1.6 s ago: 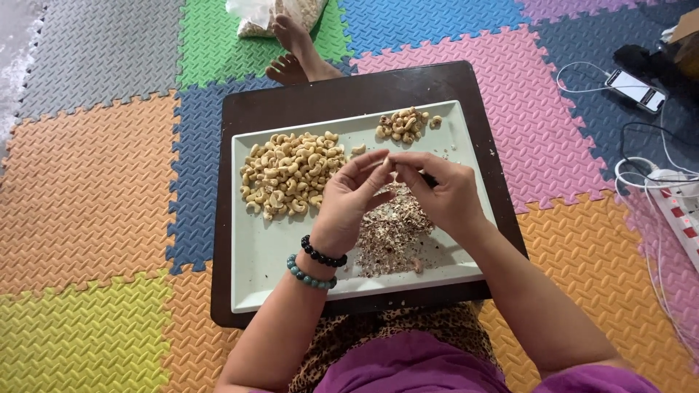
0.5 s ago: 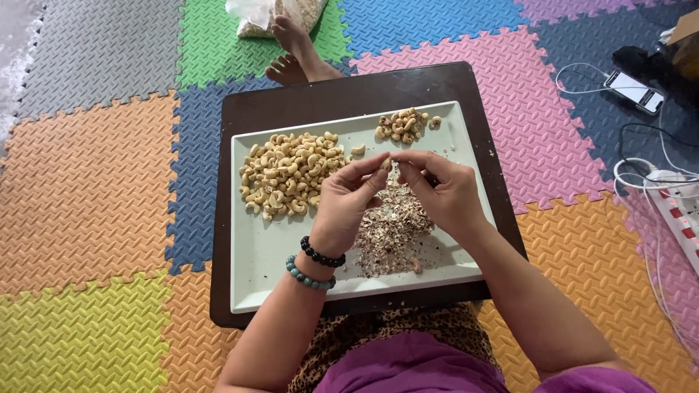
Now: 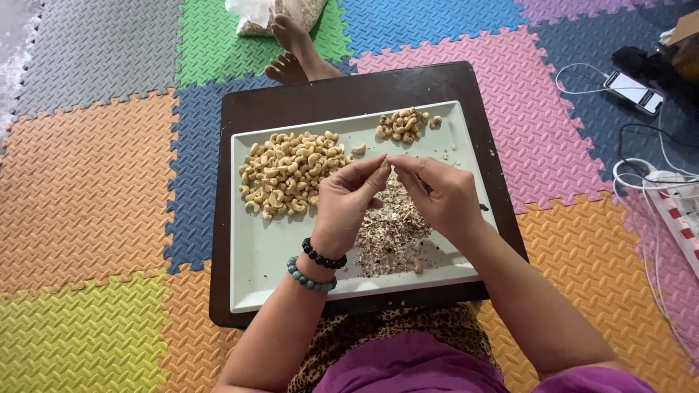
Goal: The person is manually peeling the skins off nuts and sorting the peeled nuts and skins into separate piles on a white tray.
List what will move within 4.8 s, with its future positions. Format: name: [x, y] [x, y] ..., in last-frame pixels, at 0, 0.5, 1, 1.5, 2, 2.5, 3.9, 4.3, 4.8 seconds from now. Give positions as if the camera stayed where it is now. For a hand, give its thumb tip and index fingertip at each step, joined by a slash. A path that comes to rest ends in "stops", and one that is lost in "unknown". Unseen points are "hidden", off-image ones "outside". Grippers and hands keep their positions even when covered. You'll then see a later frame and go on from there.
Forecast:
small black-handled knife: [427, 184] [426, 182] [427, 179] [424, 184] [423, 184] [451, 155] [427, 164] [424, 181] [426, 182]
cashew nut: [436, 121] [436, 121] [436, 121] [436, 121] [436, 121] [436, 121] [384, 159] stops
left hand: [386, 172]/[383, 160] [385, 171]/[383, 157] [376, 164]/[380, 154] [381, 169]/[381, 158] [380, 167]/[381, 157] [373, 162]/[382, 149] [381, 167]/[384, 157] stops
right hand: [399, 166]/[391, 155] [396, 165]/[389, 155] [397, 170]/[391, 155] [396, 168]/[389, 152] [397, 165]/[388, 150] [425, 145]/[418, 120] [393, 168]/[407, 121] [395, 173]/[389, 155] [393, 174]/[385, 164]

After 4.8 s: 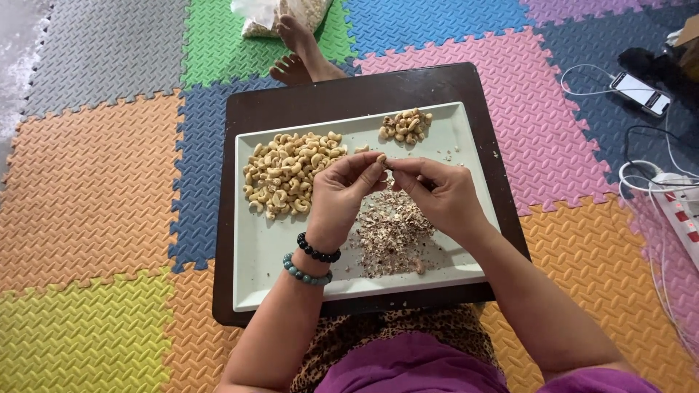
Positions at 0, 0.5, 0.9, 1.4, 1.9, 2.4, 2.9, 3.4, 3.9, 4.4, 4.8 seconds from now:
small black-handled knife: [426, 181] [427, 178] [426, 172] [430, 169] [448, 120] [436, 144] [431, 161] [421, 178] [431, 181] [422, 180] [424, 176]
cashew nut: hidden hidden hidden hidden hidden [408, 144] [381, 160] stops
left hand: [378, 165]/[378, 156] [378, 165]/[381, 155] [377, 164]/[378, 152] [386, 170]/[378, 143] [326, 157]/[332, 142] [395, 169]/[390, 149] [376, 167]/[380, 147] [378, 166]/[380, 152] stops
right hand: [394, 173]/[386, 164] [397, 165]/[390, 157] [403, 164]/[395, 149] [406, 161]/[402, 142] [432, 118]/[426, 75] [413, 145]/[402, 104] [408, 151]/[397, 135] [390, 172]/[388, 147] [395, 168]/[384, 154] stops

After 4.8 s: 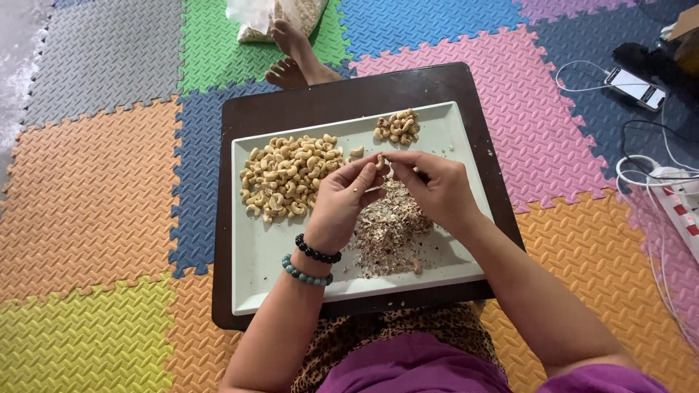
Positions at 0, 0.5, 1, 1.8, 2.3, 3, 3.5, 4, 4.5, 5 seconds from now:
small black-handled knife: [422, 176] [422, 180] [422, 179] [420, 180] [434, 181] [431, 182] [424, 184] [428, 176] [444, 127] [433, 134]
left hand: [372, 165]/[378, 155] [372, 165]/[377, 154] [370, 166]/[375, 152] [388, 177]/[376, 150] [384, 178]/[377, 157] [384, 178]/[378, 158] [378, 173]/[379, 156] [364, 160]/[378, 157] [313, 149]/[311, 141] [369, 168]/[374, 159]
right hand: [394, 165]/[386, 152] [394, 163]/[387, 154] [396, 166]/[385, 150] [393, 176]/[385, 155] [399, 172]/[383, 161] [397, 173]/[388, 162] [393, 169]/[386, 155] [398, 166]/[393, 152] [427, 131]/[429, 89] [416, 136]/[409, 95]

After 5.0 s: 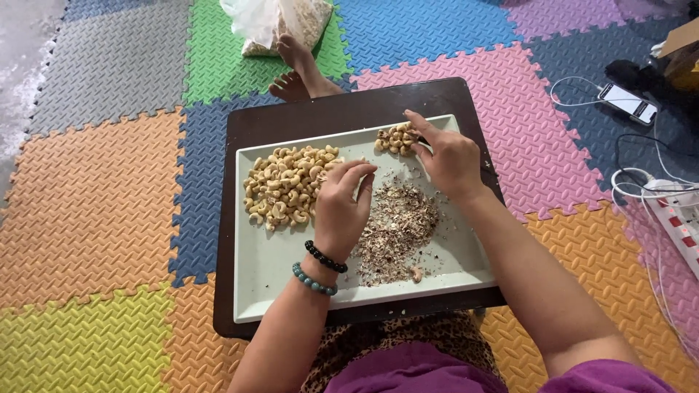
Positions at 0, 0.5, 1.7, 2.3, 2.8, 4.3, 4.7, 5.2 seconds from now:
small black-handled knife: [433, 146] [421, 176] [423, 192] [425, 192] [425, 194] [426, 193] [427, 190] [428, 188]
cashew nut: [416, 146] [390, 175] stops
left hand: [372, 178]/[376, 169] [381, 181]/[380, 175] [383, 183]/[380, 166] [385, 186]/[380, 168] stops
right hand: [416, 148]/[410, 109] [388, 181]/[391, 136] [395, 180]/[389, 161] [396, 180]/[390, 167] [393, 185]/[389, 171] [396, 180]/[391, 166] [399, 179]/[393, 166] [400, 175]/[396, 167]

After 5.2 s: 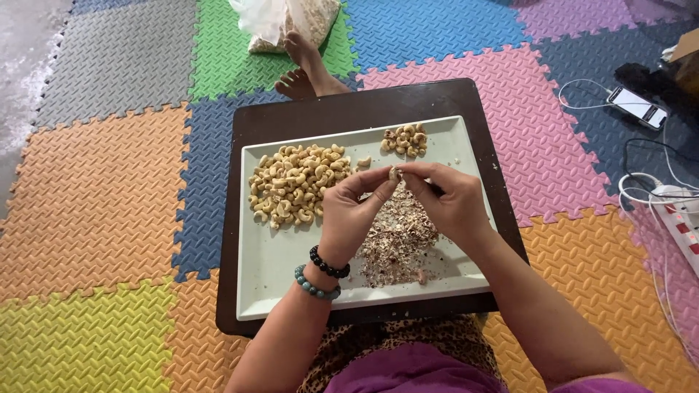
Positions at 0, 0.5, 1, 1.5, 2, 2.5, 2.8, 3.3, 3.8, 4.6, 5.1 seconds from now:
left hand: [395, 183]/[389, 169] [394, 182]/[389, 167] [390, 183]/[388, 162] [390, 186]/[389, 168] [382, 174]/[391, 165] [388, 182]/[390, 167] [390, 183]/[388, 168] [396, 182]/[390, 172] [399, 182]/[391, 173] [396, 181]/[391, 174] [374, 170]/[383, 169]

